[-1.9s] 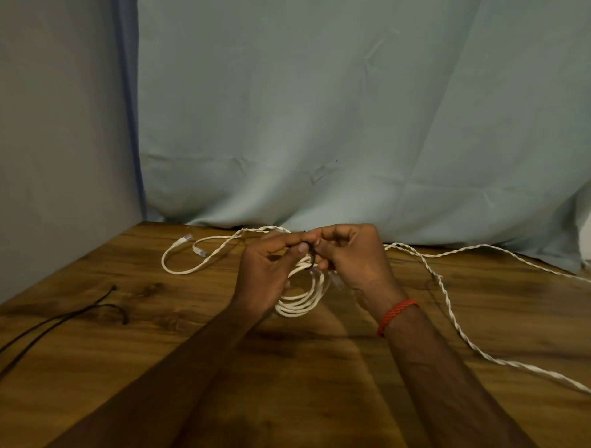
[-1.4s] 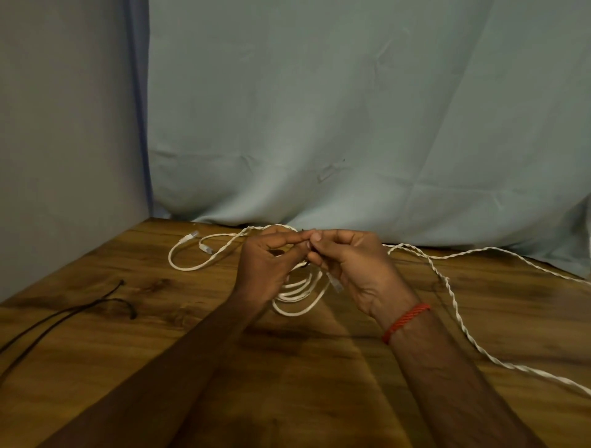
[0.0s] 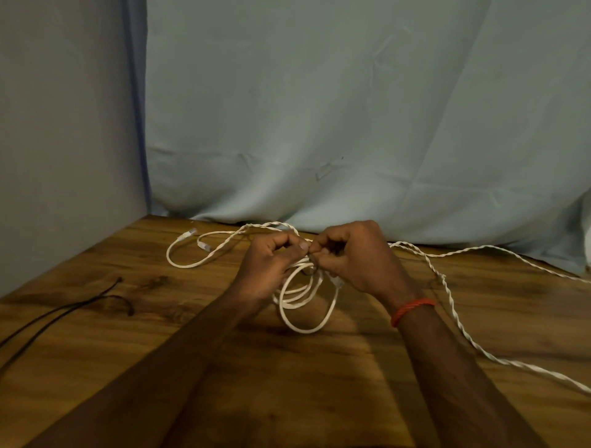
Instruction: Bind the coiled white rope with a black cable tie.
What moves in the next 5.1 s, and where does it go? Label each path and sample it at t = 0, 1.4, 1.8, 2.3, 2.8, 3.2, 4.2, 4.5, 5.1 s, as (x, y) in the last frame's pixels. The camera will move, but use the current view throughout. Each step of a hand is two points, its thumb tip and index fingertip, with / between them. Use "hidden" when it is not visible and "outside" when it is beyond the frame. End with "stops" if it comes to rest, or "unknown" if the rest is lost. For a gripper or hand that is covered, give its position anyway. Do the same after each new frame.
coiled white cable: (303, 291) (306, 294) (307, 289) (303, 271) (295, 260) (292, 261) (285, 265) (283, 261) (283, 253)
black cable tie: (310, 259) (307, 255) (308, 255) (302, 240) (293, 241) (290, 243) (282, 247) (275, 241) (270, 231)
left hand: (305, 243)/(309, 250) (301, 242)/(309, 239) (301, 242)/(309, 242) (288, 231)/(296, 234) (279, 234)/(286, 231) (281, 229)/(286, 227) (271, 229)/(277, 235) (264, 236)/(279, 235) (261, 223)/(268, 228)
right hand: (315, 255)/(312, 251) (306, 240)/(308, 236) (305, 240)/(305, 235) (319, 237)/(318, 240) (315, 253)/(314, 258) (305, 258)/(300, 252) (291, 262)/(302, 267) (288, 260)/(300, 264) (273, 268)/(301, 207)

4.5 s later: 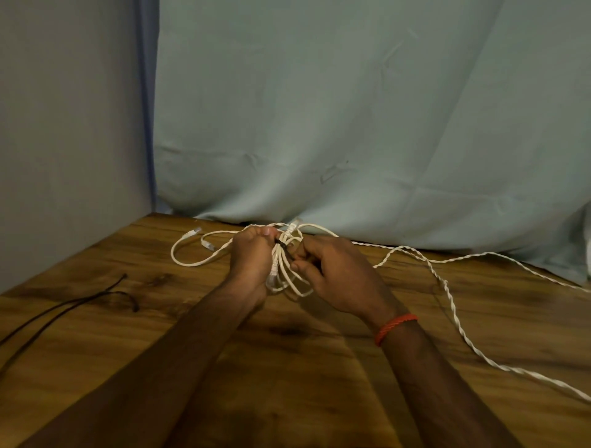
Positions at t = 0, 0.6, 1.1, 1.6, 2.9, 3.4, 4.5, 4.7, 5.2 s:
coiled white cable: (287, 262) (288, 255) (293, 247) (306, 242) (311, 269) (309, 271) (316, 278) (313, 279) (314, 287)
black cable tie: (280, 243) (275, 233) (286, 233) (301, 229) (306, 237) (307, 235) (315, 230) (319, 229) (317, 236)
left hand: (269, 237)/(284, 237) (267, 224)/(274, 229) (278, 214)/(308, 232) (297, 217)/(310, 239) (303, 219)/(311, 249) (303, 226)/(307, 243) (306, 231)/(317, 237) (308, 235)/(315, 230) (304, 242)/(314, 241)
right hand: (293, 261)/(305, 266) (278, 269)/(307, 209) (275, 281)/(309, 206) (284, 271)/(326, 202) (317, 243)/(325, 240) (312, 246)/(322, 241) (317, 231)/(317, 234) (315, 234)/(313, 235) (314, 242)/(310, 239)

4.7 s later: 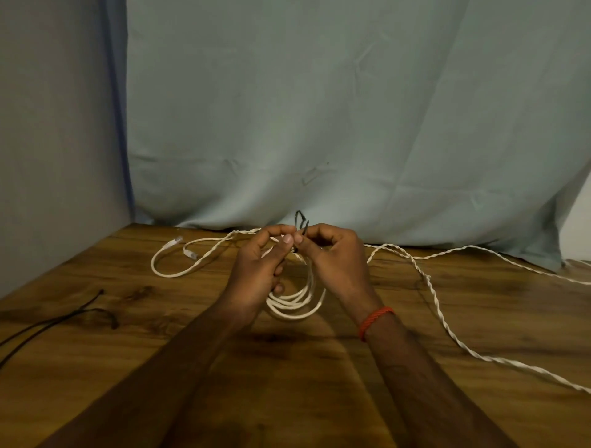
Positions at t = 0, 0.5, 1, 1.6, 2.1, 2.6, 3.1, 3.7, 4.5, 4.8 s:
coiled white cable: (295, 282) (297, 289) (297, 287) (285, 278) (283, 288) (284, 291) (280, 287) (291, 291) (284, 287) (286, 289)
black cable tie: (299, 231) (298, 238) (288, 251) (286, 246) (269, 232) (270, 232) (253, 239) (303, 255) (298, 262) (302, 259)
left hand: (289, 237)/(295, 232) (285, 244)/(296, 243) (287, 248)/(299, 247) (273, 234)/(286, 247) (275, 238)/(288, 240) (278, 233)/(286, 238) (266, 232)/(275, 233) (296, 241)/(295, 228) (296, 247)/(296, 236) (294, 244)/(295, 235)
right hand: (296, 236)/(294, 238) (295, 244)/(290, 241) (297, 248)/(286, 241) (296, 237)/(291, 240) (283, 250)/(282, 251) (276, 254)/(279, 255) (271, 271)/(270, 267) (304, 230)/(318, 215) (303, 244)/(293, 236) (308, 242)/(306, 215)

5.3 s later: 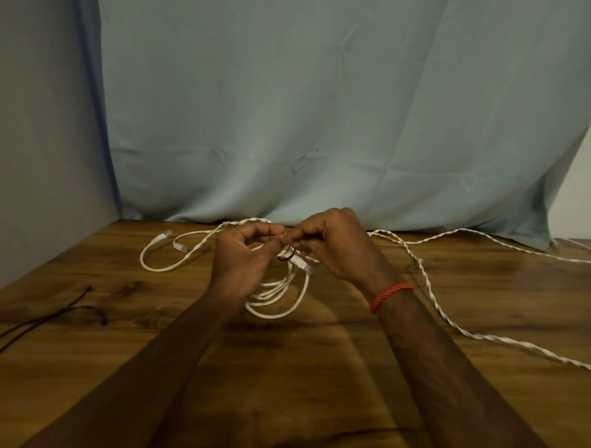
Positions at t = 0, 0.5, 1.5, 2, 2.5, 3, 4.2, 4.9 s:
coiled white cable: (277, 285) (279, 285) (279, 277) (277, 278) (279, 278) (281, 274) (281, 287) (288, 292)
left hand: (282, 239)/(283, 231) (284, 238)/(283, 230) (286, 233)/(285, 225) (287, 235)/(273, 227) (288, 234)/(279, 233) (289, 232)/(280, 230) (284, 233)/(288, 236) (286, 237)/(293, 245)
right hand: (295, 243)/(283, 235) (293, 248)/(288, 238) (286, 228)/(287, 222) (289, 242)/(292, 231) (287, 231)/(290, 232) (292, 230)/(294, 229) (293, 233)/(286, 230) (307, 233)/(300, 230)

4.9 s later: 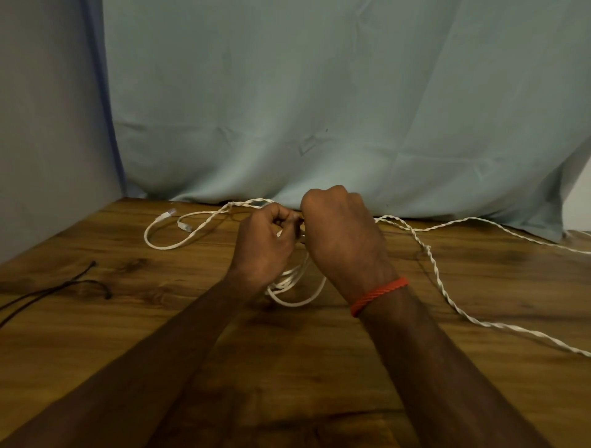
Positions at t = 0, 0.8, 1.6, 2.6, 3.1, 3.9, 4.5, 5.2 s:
coiled white cable: (294, 272) (298, 264) (291, 263) (292, 266) (289, 263) (291, 266) (298, 269) (294, 259)
black cable tie: (301, 229) (283, 223) (270, 227) (284, 228) (287, 226) (295, 231) (301, 236) (295, 221)
left hand: (293, 218)/(300, 225) (264, 204)/(274, 214) (259, 206)/(276, 216) (278, 203)/(281, 212) (278, 205)/(282, 208) (296, 220)/(287, 218) (306, 225)/(288, 214) (289, 211)/(292, 213)
right hand: (316, 212)/(309, 209) (288, 233)/(293, 228) (291, 226)/(274, 224) (285, 206)/(305, 202) (284, 210)/(291, 198) (288, 210)/(292, 212) (299, 213)/(294, 217) (298, 199)/(293, 201)

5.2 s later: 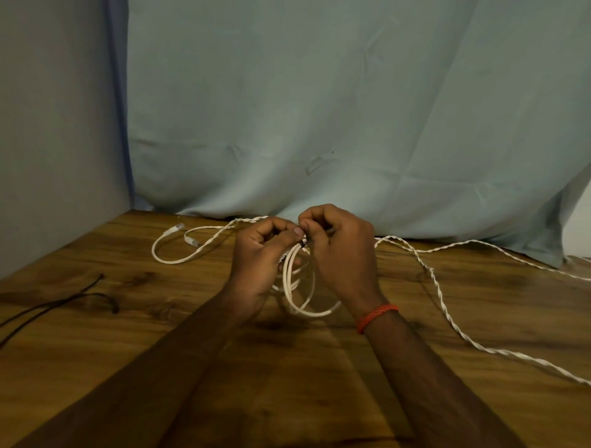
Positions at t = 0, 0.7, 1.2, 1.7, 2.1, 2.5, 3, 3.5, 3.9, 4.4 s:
coiled white cable: (302, 278) (285, 279) (291, 274) (294, 280) (294, 284) (294, 289) (294, 292) (295, 287) (297, 283) (296, 290)
black cable tie: (304, 241) (276, 242) (286, 238) (298, 245) (303, 253) (305, 256) (308, 258) (304, 254) (305, 247) (306, 249)
left hand: (297, 231)/(301, 233) (271, 226)/(276, 229) (277, 217)/(278, 225) (299, 236)/(300, 236) (308, 241)/(308, 236) (309, 244)/(307, 238) (310, 251)/(297, 227) (292, 238)/(304, 233) (297, 239)/(300, 230) (295, 249)/(303, 243)
right hand: (307, 220)/(302, 221) (279, 255)/(278, 235) (292, 224)/(311, 210) (305, 232)/(300, 220) (309, 232)/(306, 227) (309, 231)/(305, 231) (308, 233)/(304, 239) (309, 241)/(300, 242) (313, 240)/(301, 234) (312, 241)/(296, 235)

